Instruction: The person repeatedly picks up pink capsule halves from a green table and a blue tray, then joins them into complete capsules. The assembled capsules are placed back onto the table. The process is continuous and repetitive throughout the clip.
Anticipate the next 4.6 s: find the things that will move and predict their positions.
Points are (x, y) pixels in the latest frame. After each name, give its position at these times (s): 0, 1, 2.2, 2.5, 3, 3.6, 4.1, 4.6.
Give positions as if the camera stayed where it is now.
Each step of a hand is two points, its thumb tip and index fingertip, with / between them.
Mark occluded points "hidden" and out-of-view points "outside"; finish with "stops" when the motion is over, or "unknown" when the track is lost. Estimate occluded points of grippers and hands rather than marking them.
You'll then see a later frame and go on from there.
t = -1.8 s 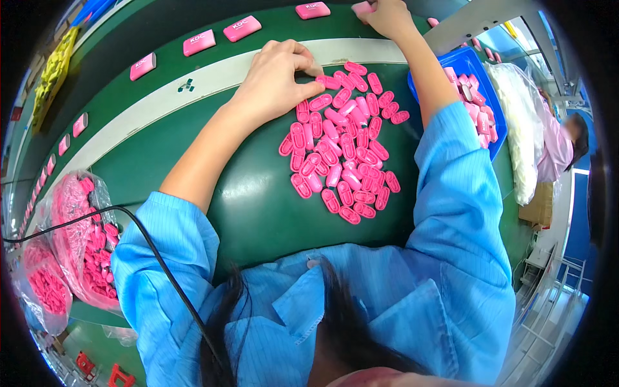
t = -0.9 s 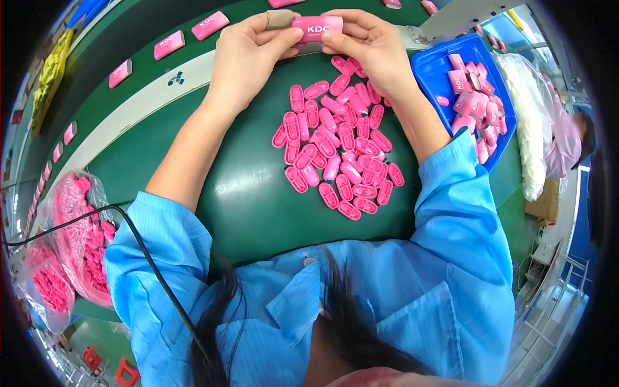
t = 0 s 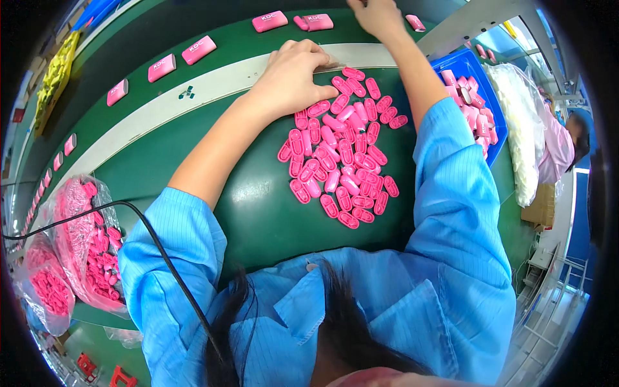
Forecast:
pink KDC shell: (318, 22) (318, 22) (263, 30) (295, 38) (316, 56) (314, 57) (313, 33) (228, 49)
pink KDC shell: hidden (313, 55) (294, 34) (288, 28) stops
pink oval cap: (301, 22) (301, 22) (255, 36) (268, 39) (292, 50) (298, 55) (300, 32) hidden
pink oval cap: (340, 85) (293, 51) hidden hidden hidden hidden hidden hidden
left hand: (331, 89)/(330, 61) (296, 52)/(293, 44) (250, 35)/(243, 27) (267, 41)/(269, 28) (293, 58)/(292, 43) (298, 67)/(291, 46) (279, 58)/(286, 33) (287, 125)/(298, 112)
right hand: (351, 3)/outside (320, 56)/(315, 45) (271, 33)/(275, 17) (292, 41)/(296, 28) (320, 59)/(311, 46) (321, 61)/(315, 42) (318, 32)/(325, 20) (330, 245)/(310, 214)

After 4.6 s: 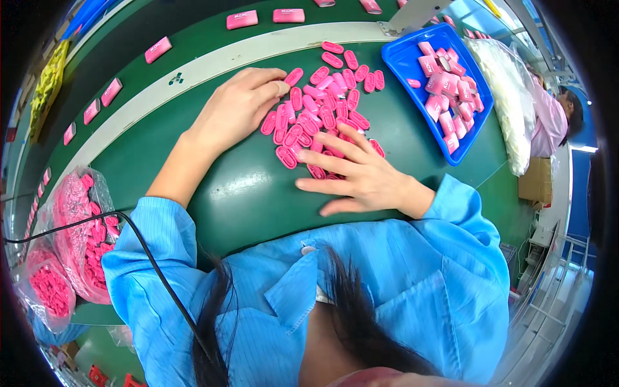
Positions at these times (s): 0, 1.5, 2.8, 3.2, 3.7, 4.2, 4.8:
pink KDC shell: hidden (274, 21) (270, 6) (255, 7) stops
pink KDC shell: hidden (347, 2) hidden (317, 5) (281, 29) (272, 26) (275, 6)
pink oval cap: (293, 77) (257, 31) hidden hidden hidden hidden hidden
pink oval cap: hidden hidden hidden (278, 45) (262, 34) (266, 34) hidden
left hand: (276, 98)/(286, 85) (256, 33)/(263, 26) (274, 50)/(284, 38) (275, 49)/(279, 35) (258, 34)/(258, 27) (266, 38)/(263, 26) (242, 36)/(243, 12)
right hand: (327, 211)/(304, 179) (290, 25)/(287, 21) outside (316, 9)/(319, 2) (289, 37)/(285, 26) (289, 37)/(285, 24) (284, 8)/(285, 1)

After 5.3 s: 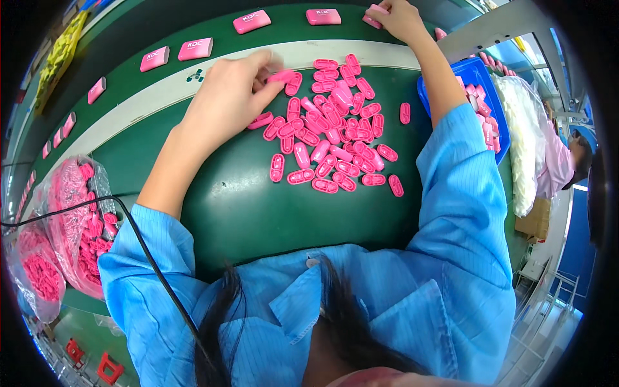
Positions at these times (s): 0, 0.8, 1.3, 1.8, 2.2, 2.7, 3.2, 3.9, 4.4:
pink KDC shell: (375, 15) (322, 47) (315, 50) (318, 49) (325, 13) (215, 29) stops
pink KDC shell: (422, 30) (422, 30) (422, 30) (422, 30) (385, 28) (344, 29) (326, 48) (322, 52) (324, 22)
pink oval cap: (280, 76) (298, 38) (301, 45) hidden hidden hidden hidden hidden hidden
left hand: (279, 86)/(277, 75) (301, 47)/(301, 36) (305, 55)/(296, 41) (297, 66)/(295, 34) (279, 92)/(306, 82) (301, 58)/(301, 45) (303, 56)/(302, 43) (305, 57)/(297, 40) (306, 52)/(293, 26)
right hand: (371, 11)/(381, 9) (324, 49)/(321, 39) (326, 55)/(327, 38) (323, 53)/(325, 37) (339, 4)/(339, 4) (346, 29)/(341, 16) (326, 53)/(323, 33) (329, 56)/(325, 40) (328, 25)/(330, 13)

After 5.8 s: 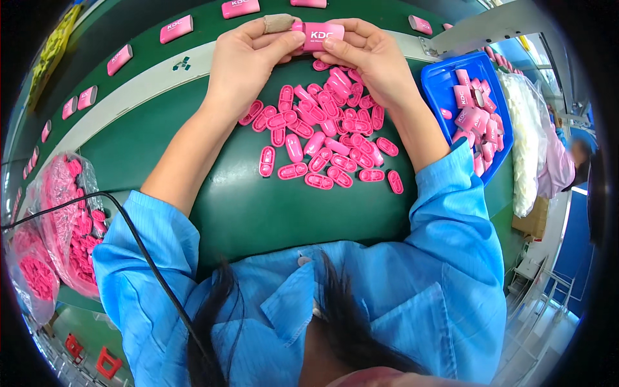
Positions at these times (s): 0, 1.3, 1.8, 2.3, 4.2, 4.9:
pink KDC shell: (324, 37) outside outside stops
pink KDC shell: (420, 24) (420, 24) (420, 24) (382, 14) (330, 1) (330, 1)
pink oval cap: (251, 112) (249, 111) (294, 42) (294, 19) hidden hidden
pink oval cap: hidden hidden hidden hidden (325, 50) (301, 22)
left hand: (300, 35)/(297, 24) (243, 128)/(244, 98) (296, 45)/(293, 34) (296, 24)/(297, 14) (323, 49)/(328, 37) (302, 32)/(305, 24)
right hand: (330, 40)/(324, 27) outside (276, 174)/(263, 148) (383, 11)/outside (455, 71)/(460, 59) (338, 21)/(329, 12)

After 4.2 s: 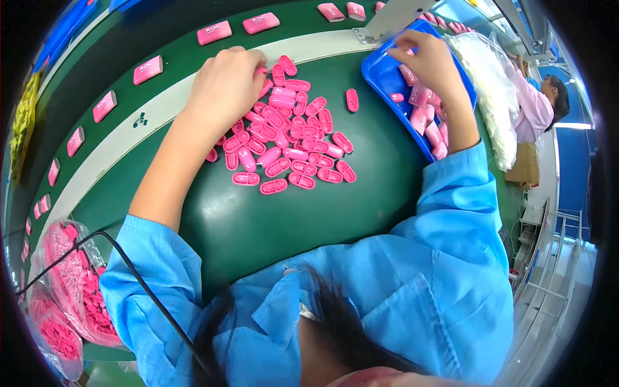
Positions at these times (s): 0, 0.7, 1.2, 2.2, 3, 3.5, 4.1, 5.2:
pink KDC shell: hidden (243, 46) (248, 60) (212, 36) stops
pink KDC shell: (331, 12) (331, 12) (331, 12) hidden (226, 62) (228, 59) (245, 30) (238, 43)
pink oval cap: (261, 72) (230, 54) (234, 57) hidden hidden hidden hidden hidden
pink oval cap: hidden hidden hidden (218, 138) (231, 74) (237, 74) (224, 62) hidden
left hand: (258, 72)/(261, 59) (232, 64)/(236, 54) (235, 65)/(232, 54) (209, 140)/(218, 108) (223, 67)/(231, 55) (222, 66)/(234, 57) (218, 64)/(229, 56) (225, 60)/(218, 21)
right hand: (393, 51)/(396, 37) (262, 44)/(254, 36) (263, 57)/(256, 45) (269, 9)/(270, 1) (238, 62)/(228, 40) (244, 61)/(233, 46) (254, 38)/(252, 20) (246, 52)/(248, 33)

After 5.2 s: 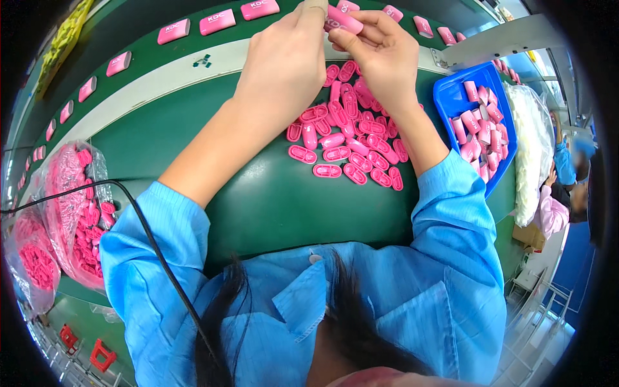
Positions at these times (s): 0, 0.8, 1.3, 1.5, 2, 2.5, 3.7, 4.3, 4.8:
pink KDC shell: (343, 20) (289, 9) stops
pink KDC shell: (348, 6) (341, 10) (300, 45) (305, 45) (317, 31) (322, 32) (267, 8) stops
pink KDC shell: (392, 14) (392, 14) (392, 14) (392, 14) (392, 14) (392, 14) (309, 6) (319, 31) (318, 29)
pink oval cap: hidden (294, 64) (273, 20) (278, 37) (290, 26) (297, 29) hidden hidden hidden
pink oval cap: hidden hidden hidden hidden hidden hidden hidden (306, 54) (294, 37)
left hand: (322, 32)/outside (296, 71)/(295, 55) (267, 26)/(276, 19) (281, 43)/(282, 35) (291, 29)/(292, 19) (299, 33)/(296, 19) (316, 73)/(328, 55) (301, 44)/(293, 37) (298, 37)/(296, 27)
right hand: (337, 32)/(343, 16) (336, 18)/(349, 3) (313, 34)/(319, 13) (297, 49)/(309, 33) (324, 35)/(320, 19) (326, 40)/(325, 19) outside (327, 34)/(323, 18) (322, 34)/(320, 20)

